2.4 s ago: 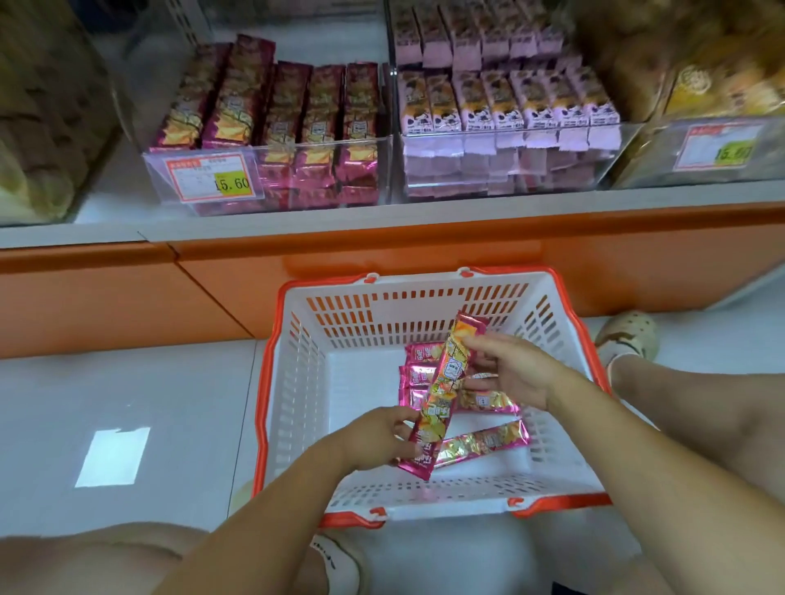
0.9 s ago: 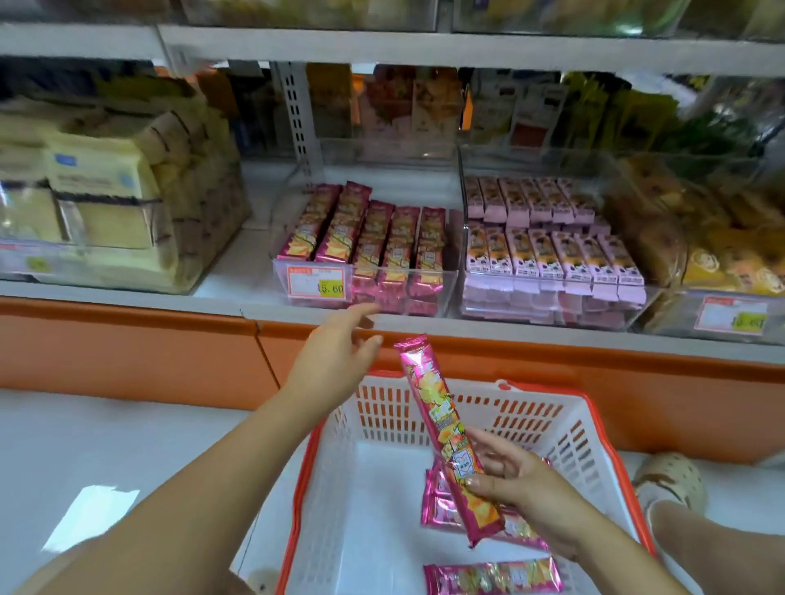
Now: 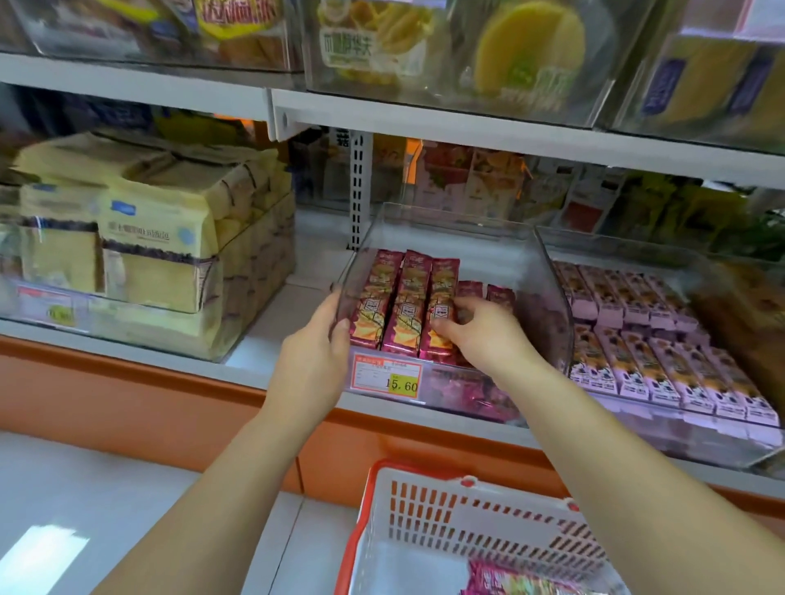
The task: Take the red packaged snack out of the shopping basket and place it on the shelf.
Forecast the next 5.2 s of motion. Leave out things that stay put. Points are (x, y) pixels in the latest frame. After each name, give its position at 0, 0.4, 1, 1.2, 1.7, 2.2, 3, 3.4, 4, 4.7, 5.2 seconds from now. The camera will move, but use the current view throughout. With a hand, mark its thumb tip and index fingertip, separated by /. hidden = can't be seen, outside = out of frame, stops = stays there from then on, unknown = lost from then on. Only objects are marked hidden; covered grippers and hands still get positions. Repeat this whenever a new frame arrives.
red-pink long snack packet: outside outside outside outside outside outside outside (555, 521) (479, 318) stops
left hand: (342, 317)/(345, 283) (353, 327)/(339, 278) outside/(470, 586) outside outside outside outside/(508, 577) (495, 434)/(487, 388) (345, 324)/(348, 284) (352, 352)/(340, 301) outside
right hand: (429, 318)/(446, 299) (466, 300)/(476, 275) outside outside outside outside outside (569, 574)/(565, 509) (482, 320)/(491, 309) (565, 414)/(547, 384) outside

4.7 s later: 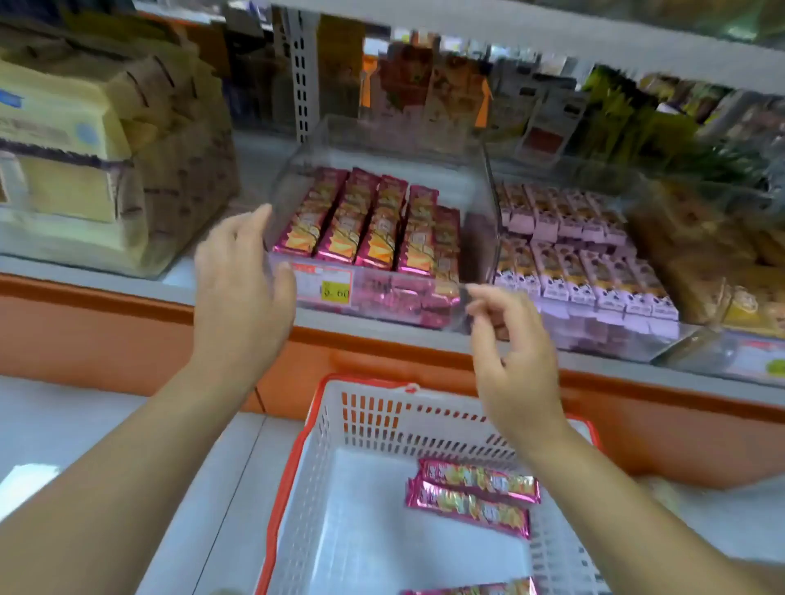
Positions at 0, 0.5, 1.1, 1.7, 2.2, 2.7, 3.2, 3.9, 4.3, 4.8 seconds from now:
red-pink long snack packet: (469, 507) (469, 507) (458, 551) (443, 504) (447, 498) (472, 276) (451, 236) (447, 234) (454, 240) (454, 240)
red-pink long snack packet: (478, 480) (478, 480) (478, 480) (478, 480) (478, 480) (478, 480) (478, 480) (478, 480) (478, 480) (469, 494)
left hand: (279, 260)/(264, 207) (396, 531)/(409, 501) (394, 533)/(396, 504) (436, 494)/(447, 489) (441, 486)/(448, 471) (344, 255)/(334, 212) (280, 233)/(277, 201) (276, 234)/(273, 199) (394, 388)/(414, 365) (401, 530)/(410, 501)
right hand: (481, 312)/(467, 285) (500, 538)/(493, 507) (466, 579)/(477, 561) (465, 544)/(459, 530) (468, 545)/(462, 519) (489, 319)/(496, 271) (465, 225)/(460, 226) (445, 246)/(433, 230) (506, 479)/(501, 461) (504, 503)/(504, 485)

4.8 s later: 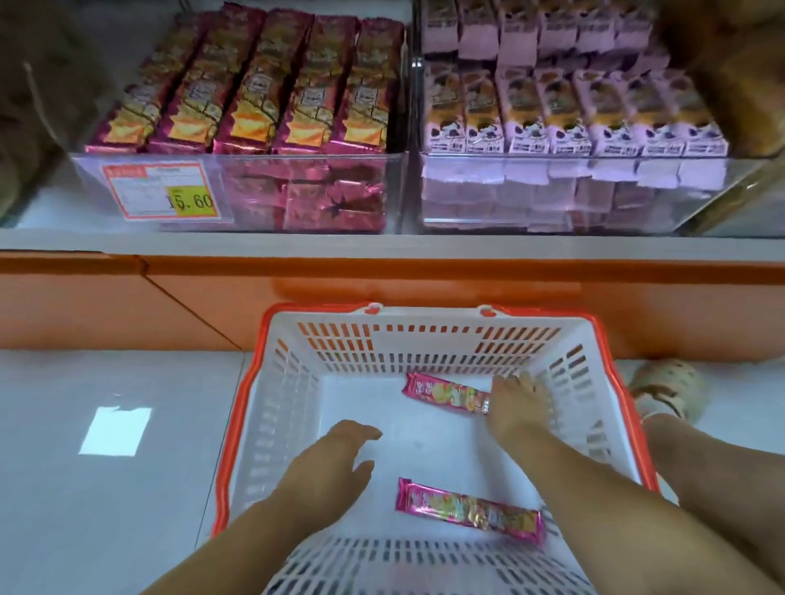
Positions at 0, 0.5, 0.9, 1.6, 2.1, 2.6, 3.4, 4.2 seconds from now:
red-pink long snack packet: (464, 397) (393, 420) (382, 424) (279, 185) (161, 47) (126, 54) (120, 49) (120, 49)
red-pink long snack packet: (470, 512) (470, 512) (470, 512) hidden hidden hidden (463, 511) (434, 481)
left hand: (374, 453)/(383, 422) (377, 429)/(375, 432) (364, 421)/(372, 408) (77, 124)/(21, 49) (49, 107)/(52, 60) (64, 129)/(66, 56) (364, 483)/(368, 438) (373, 484)/(359, 431)
right hand: (498, 405)/(499, 386) (394, 471)/(419, 445) (404, 484)/(402, 459) (264, 292)/(268, 199) (118, 24)/outside (80, 36)/(111, 6) (488, 528)/(484, 501) (455, 497)/(466, 500)

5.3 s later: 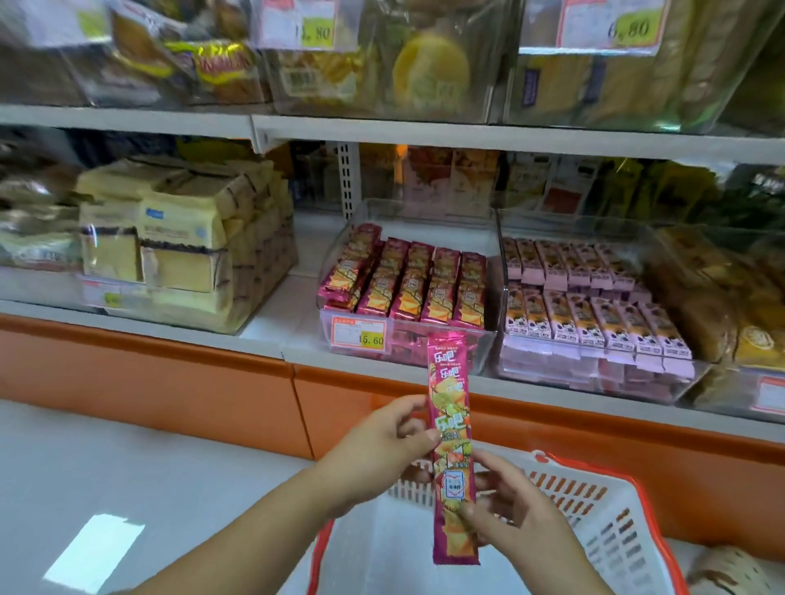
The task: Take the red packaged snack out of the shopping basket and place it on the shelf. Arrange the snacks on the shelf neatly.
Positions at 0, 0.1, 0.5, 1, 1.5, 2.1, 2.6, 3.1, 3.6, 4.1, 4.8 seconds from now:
red-pink long snack packet: (451, 448) (437, 383) (394, 255) (380, 267) (380, 265) stops
left hand: (438, 415)/(441, 389) (421, 364)/(419, 335) (333, 288)/(316, 255) (328, 288)/(318, 253) (335, 288)/(321, 249) (364, 294)/(367, 266) (346, 281)/(341, 247) (317, 274)/(315, 241) (328, 280)/(328, 246) (364, 288)/(365, 262) (525, 343)/(537, 295)
right hand: (455, 500)/(456, 445) (440, 441)/(444, 393) (387, 264)/(403, 247) (379, 264)/(385, 251) (380, 263)/(382, 251) (386, 295)/(389, 277) (393, 273)/(397, 257) (338, 268)/(337, 247) (389, 283)/(399, 268) (399, 282)/(411, 267) (587, 308)/(576, 286)

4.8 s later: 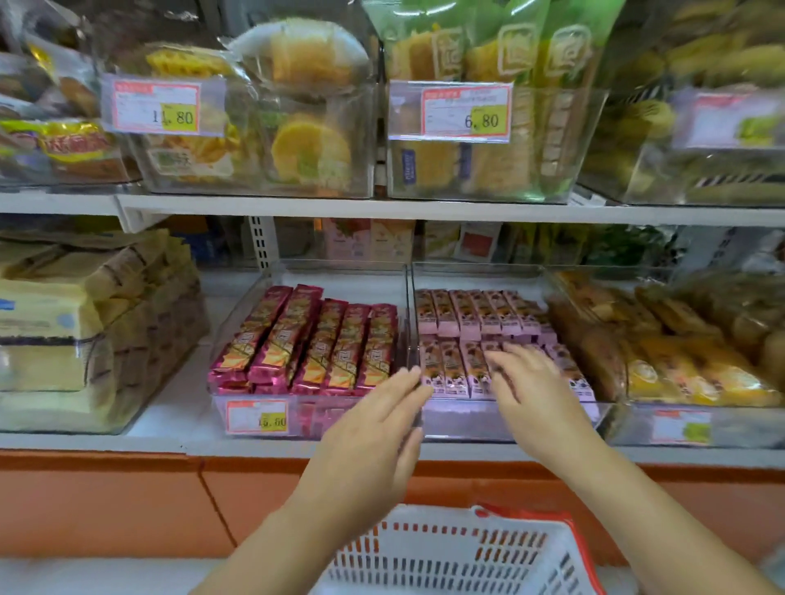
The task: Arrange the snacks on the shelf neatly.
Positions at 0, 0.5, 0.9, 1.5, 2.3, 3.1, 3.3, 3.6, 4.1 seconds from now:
left hand: (437, 421)/(444, 366) (500, 410)/(480, 364) (497, 392)/(479, 361) (462, 314)/(455, 275) (432, 331)/(433, 300) stops
right hand: (498, 367)/(487, 343) (505, 379)/(490, 359) (512, 370)/(498, 348) (487, 332)/(486, 304) (449, 329)/(449, 297) (463, 330)/(472, 299) (480, 322)/(496, 291) (476, 331)/(491, 301) (444, 337)/(447, 310)

